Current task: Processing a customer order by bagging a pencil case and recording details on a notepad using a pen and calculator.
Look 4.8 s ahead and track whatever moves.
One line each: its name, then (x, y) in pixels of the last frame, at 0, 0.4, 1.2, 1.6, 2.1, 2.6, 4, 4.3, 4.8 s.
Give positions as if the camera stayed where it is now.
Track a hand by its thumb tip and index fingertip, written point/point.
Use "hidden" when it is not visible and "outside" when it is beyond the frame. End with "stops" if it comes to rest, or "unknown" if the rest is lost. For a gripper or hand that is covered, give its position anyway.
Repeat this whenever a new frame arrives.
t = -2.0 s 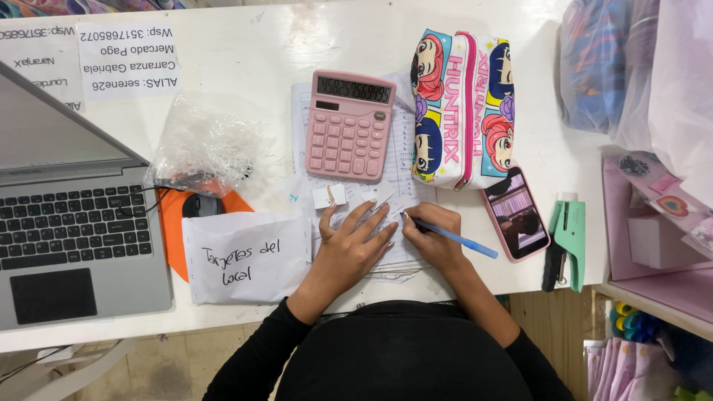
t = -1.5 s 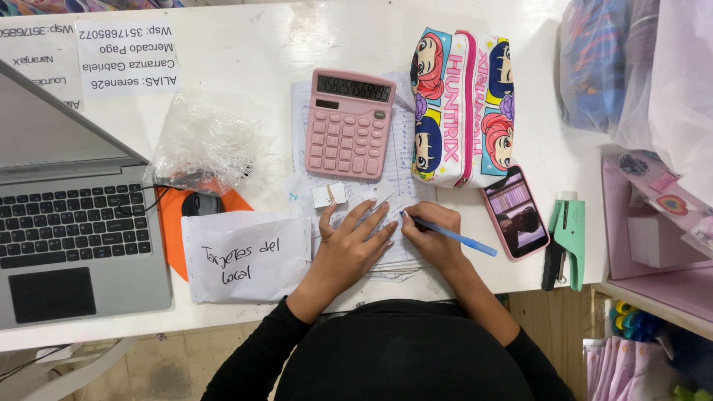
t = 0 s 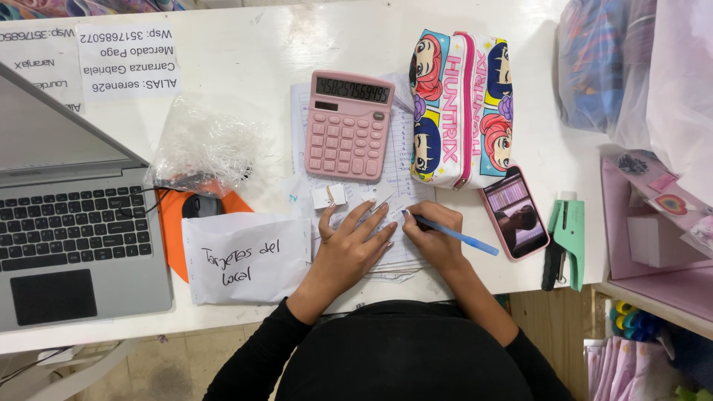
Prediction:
blue ballpoint pen: (452, 233) (452, 232) (459, 231) (457, 239) (341, 183) (342, 191) stops
left hand: (389, 239)/(394, 226) (389, 239)/(394, 226) (388, 239)/(393, 226) (391, 243)/(392, 232) (362, 243)/(361, 227) (252, 219)/(248, 205) (252, 192)/(247, 171) (257, 189)/(248, 171) (341, 211)/(333, 216)
right hand: (406, 210)/(405, 215) (408, 209)/(406, 214) (411, 208)/(410, 213) (413, 206)/(411, 205) (385, 204)/(390, 202) (299, 197)/(290, 192) (265, 185)/(265, 193) (273, 190)/(266, 189) (352, 216)/(344, 213)

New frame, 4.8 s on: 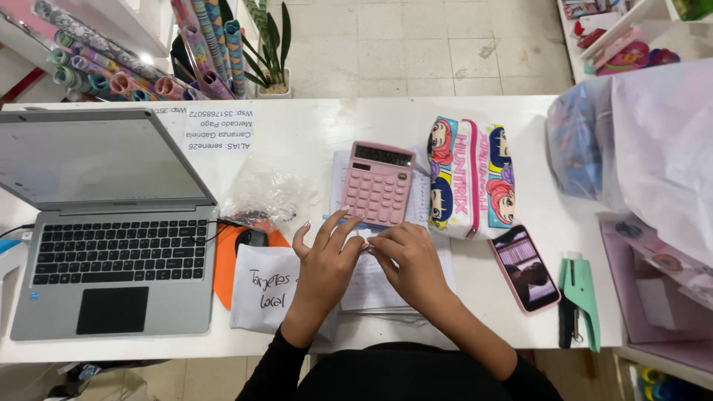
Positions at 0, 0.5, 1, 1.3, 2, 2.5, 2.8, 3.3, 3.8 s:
left hand: (366, 241)/(359, 244) (423, 269)/(418, 267) (404, 272)/(403, 252) (409, 276)/(400, 256) (410, 274)/(403, 259) (415, 277)/(406, 248) (418, 260)/(416, 245) (401, 249)/(400, 246) (407, 258)/(409, 255)
right hand: (375, 248)/(369, 245) (429, 283)/(428, 262) (442, 264)/(442, 260) (434, 266)/(430, 261) (423, 265)/(418, 259) (429, 253)/(427, 247) (435, 251)/(436, 246) (436, 254)/(432, 252) (423, 264)/(415, 268)

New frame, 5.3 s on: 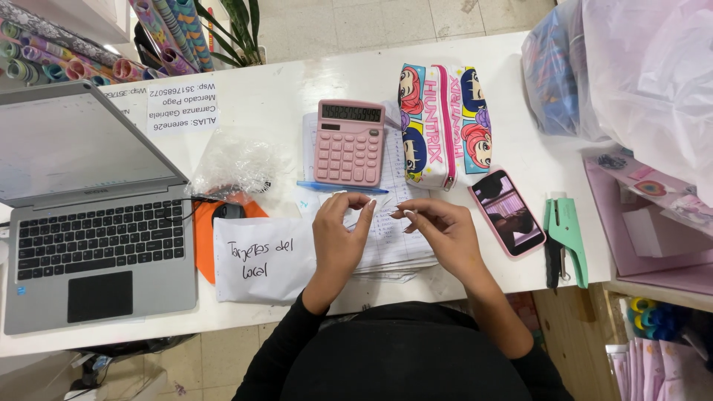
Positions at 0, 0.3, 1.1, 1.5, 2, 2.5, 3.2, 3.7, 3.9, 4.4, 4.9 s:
small white price tag: (387, 205) (395, 213) (457, 219) (449, 211) hidden hidden hidden hidden hidden hidden hidden
left hand: (372, 199)/(369, 201) (388, 212)/(387, 212) (429, 205)/(437, 197) (442, 193)/(449, 187) (440, 185)/(446, 180) (441, 183)/(446, 179) (442, 182)/(446, 177) (450, 182)/(452, 177) (449, 179)/(450, 177) (442, 174)/(441, 177) (443, 178)/(440, 180)
right hand: (407, 214)/(397, 204) (404, 214)/(399, 212) (462, 201)/(454, 209) (455, 201)/(448, 204) (456, 199)/(451, 204) (456, 197)/(452, 200) (452, 189)/(444, 190) (451, 189)/(443, 191) (449, 189)/(439, 189) (455, 182)/(451, 180) (457, 181)/(458, 172)

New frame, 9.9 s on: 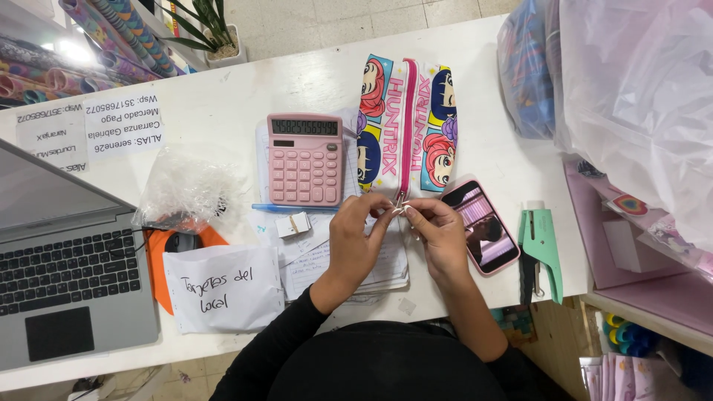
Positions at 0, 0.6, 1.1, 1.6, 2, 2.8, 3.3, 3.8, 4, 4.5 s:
Huntrix cartoon pencil case: (408, 126) (406, 126) (405, 130) (405, 131) (403, 131) (399, 133) (394, 142) (394, 138) (386, 149) (352, 250)
small white price tag: (417, 234) (415, 235) hidden hidden hidden hidden (393, 224) hidden hidden hidden
left hand: (395, 209)/(389, 206) (399, 213)/(393, 207) (398, 212)/(383, 219) (401, 214)/(378, 219) (398, 212)/(370, 219) (399, 213)/(369, 220) (362, 200)/(351, 203) (377, 204)/(357, 176) (370, 205)/(358, 170) (321, 314)/(313, 266)
right hand: (408, 208)/(408, 201) (406, 210)/(405, 207) (403, 210)/(402, 209) (405, 215)/(402, 212) (407, 210)/(404, 209) (407, 208)/(405, 208) (431, 205)/(440, 185) (414, 201)/(443, 168) (415, 209)/(433, 178) (354, 334)/(424, 282)

